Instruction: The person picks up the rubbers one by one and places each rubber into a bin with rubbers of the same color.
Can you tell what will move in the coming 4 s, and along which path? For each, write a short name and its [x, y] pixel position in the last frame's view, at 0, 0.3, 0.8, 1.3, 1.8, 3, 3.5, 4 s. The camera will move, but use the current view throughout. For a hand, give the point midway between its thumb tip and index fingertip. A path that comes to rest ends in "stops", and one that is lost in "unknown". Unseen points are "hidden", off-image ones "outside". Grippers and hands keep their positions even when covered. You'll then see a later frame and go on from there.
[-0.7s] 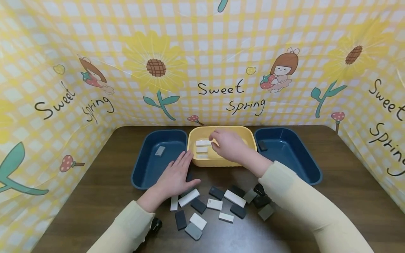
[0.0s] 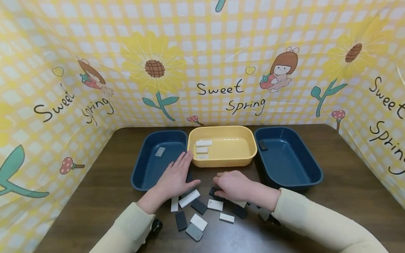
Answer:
black rubber: [215, 193] [215, 193] [216, 192] [231, 169] [260, 143] hidden hidden hidden
right hand: [210, 190] [209, 193] [209, 191] [222, 170] [251, 144] [269, 141] unknown

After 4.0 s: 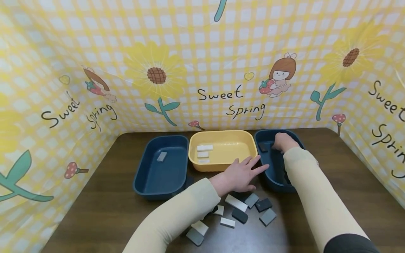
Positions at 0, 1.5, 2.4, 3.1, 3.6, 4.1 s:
black rubber: [238, 195] [238, 195] [238, 195] [239, 194] [241, 193] [253, 182]
right hand: [266, 146] [265, 147] [230, 193] [231, 193] [234, 195] [243, 184]

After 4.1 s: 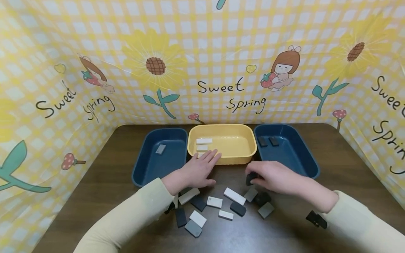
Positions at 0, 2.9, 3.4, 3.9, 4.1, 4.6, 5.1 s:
black rubber: [252, 177] hidden hidden hidden hidden hidden [284, 141]

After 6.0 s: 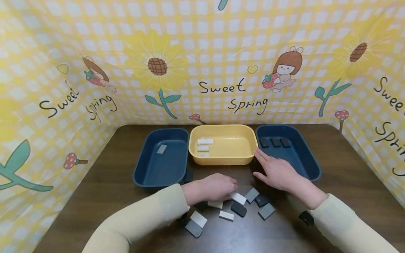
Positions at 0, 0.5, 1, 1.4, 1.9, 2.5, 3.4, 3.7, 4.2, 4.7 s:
long white rubber: [237, 197] [232, 163] [227, 145] [225, 154] [223, 156] stops
left hand: [225, 193] [221, 164] [215, 147] [213, 154] [210, 154] [209, 153] [214, 146] [204, 146] [193, 175] [189, 178]

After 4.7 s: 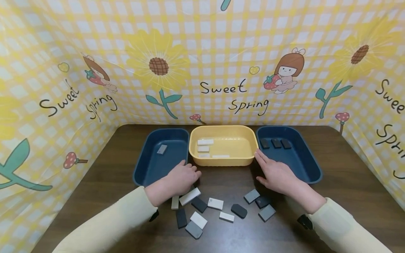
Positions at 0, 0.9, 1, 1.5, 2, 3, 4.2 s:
left hand: [189, 178] [186, 177] [186, 177] [190, 172] [209, 169] [256, 148] [266, 153]
right hand: [248, 165] [248, 165] [248, 165] [248, 164] [274, 148] [302, 161] [302, 162]

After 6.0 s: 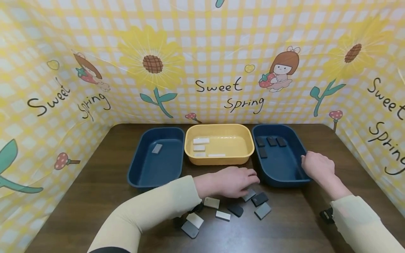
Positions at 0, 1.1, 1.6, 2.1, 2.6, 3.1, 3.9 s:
gray rubber: [249, 195] [248, 194] [228, 178] [185, 158] [161, 145] [167, 146] [168, 147]
left hand: [246, 185] [241, 192] [222, 178] [182, 158] [157, 146] [162, 146] [163, 148]
right hand: [297, 160] [297, 161] [297, 154] [244, 152] [197, 172] [177, 177] [176, 178]

